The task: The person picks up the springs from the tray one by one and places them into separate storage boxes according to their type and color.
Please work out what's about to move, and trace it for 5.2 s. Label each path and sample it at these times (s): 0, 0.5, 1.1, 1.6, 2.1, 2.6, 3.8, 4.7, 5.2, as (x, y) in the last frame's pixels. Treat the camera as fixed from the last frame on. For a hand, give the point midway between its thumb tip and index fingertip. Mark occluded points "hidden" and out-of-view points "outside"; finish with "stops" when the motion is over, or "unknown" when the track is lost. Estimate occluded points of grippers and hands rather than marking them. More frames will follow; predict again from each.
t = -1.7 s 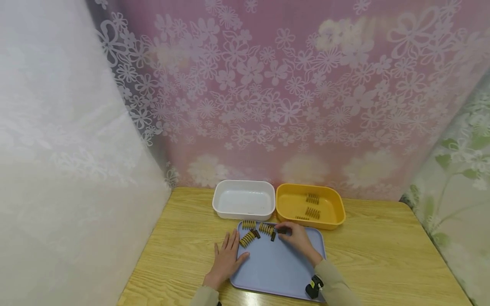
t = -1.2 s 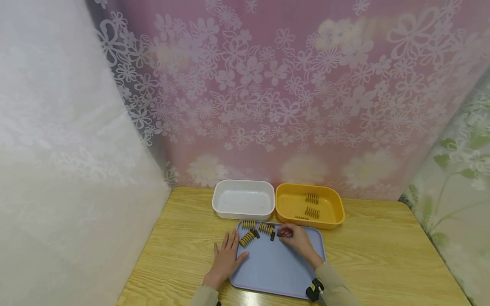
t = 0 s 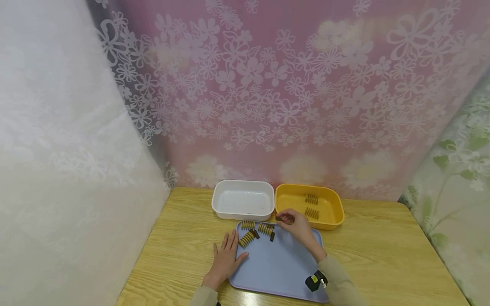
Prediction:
small brown spring: (279, 218) (263, 201) (248, 202) (250, 210) stops
right hand: (282, 219) (266, 201) (252, 202) (253, 210) (254, 196) (264, 205) (276, 233) (277, 242) (280, 235)

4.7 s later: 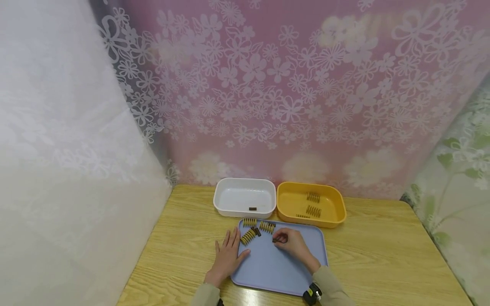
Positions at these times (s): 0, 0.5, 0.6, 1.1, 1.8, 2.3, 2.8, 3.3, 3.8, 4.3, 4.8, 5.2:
small brown spring: (276, 241) (280, 232) (280, 231) (276, 213) (257, 195) (252, 202) (254, 204) stops
right hand: (279, 240) (282, 233) (282, 232) (280, 214) (259, 196) (255, 203) (256, 200) (260, 195) (272, 211) (279, 226) (271, 225) (268, 227)

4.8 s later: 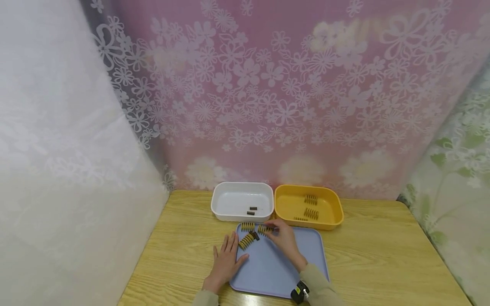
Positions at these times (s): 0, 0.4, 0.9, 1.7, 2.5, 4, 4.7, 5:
large yellow spring: (265, 230) (266, 231) (267, 234) (270, 227) (291, 203) (289, 217) stops
right hand: (269, 228) (266, 229) (267, 233) (271, 227) (292, 202) (291, 205) (293, 212) (287, 221)

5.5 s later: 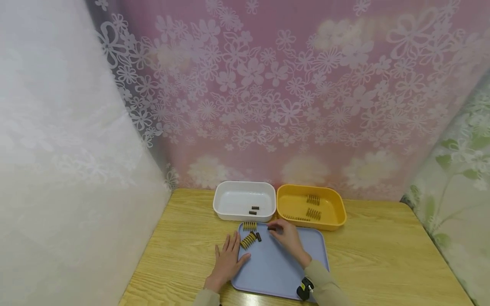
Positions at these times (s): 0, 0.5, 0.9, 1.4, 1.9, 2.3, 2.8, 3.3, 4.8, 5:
small brown spring: (272, 228) (272, 229) (271, 231) (269, 229) (270, 221) (267, 206) (257, 199) (257, 204) hidden hidden
right hand: (274, 228) (273, 229) (273, 232) (271, 229) (272, 222) (269, 207) (260, 200) (260, 203) (261, 207) (262, 212)

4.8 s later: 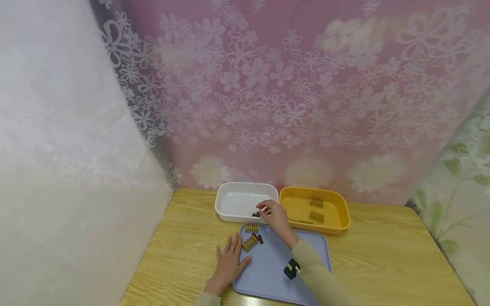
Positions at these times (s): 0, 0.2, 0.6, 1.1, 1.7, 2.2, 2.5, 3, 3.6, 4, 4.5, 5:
small brown spring: (260, 240) (260, 240) (260, 240) (261, 239) (264, 239) (270, 231) (272, 228) (272, 213) (264, 201) (257, 202) (257, 210) (259, 211)
right hand: (263, 209) (265, 214) (266, 226) (264, 238) (268, 239) (273, 232) (275, 229) (276, 215) (267, 202) (261, 203) (261, 209) (261, 204)

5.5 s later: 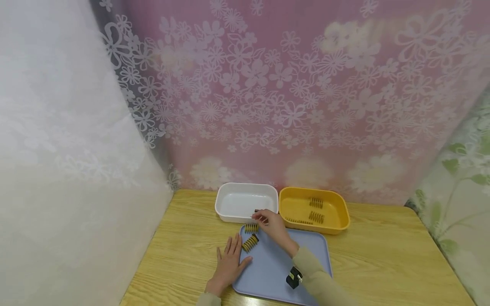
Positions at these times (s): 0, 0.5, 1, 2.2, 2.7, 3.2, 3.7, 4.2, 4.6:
large yellow spring: (250, 243) (250, 243) (251, 242) (274, 239) (277, 238) (277, 239) (279, 232) (283, 230) (291, 221)
right hand: (259, 218) (255, 230) (255, 242) (278, 239) (276, 238) (275, 238) (277, 233) (282, 229) (290, 220)

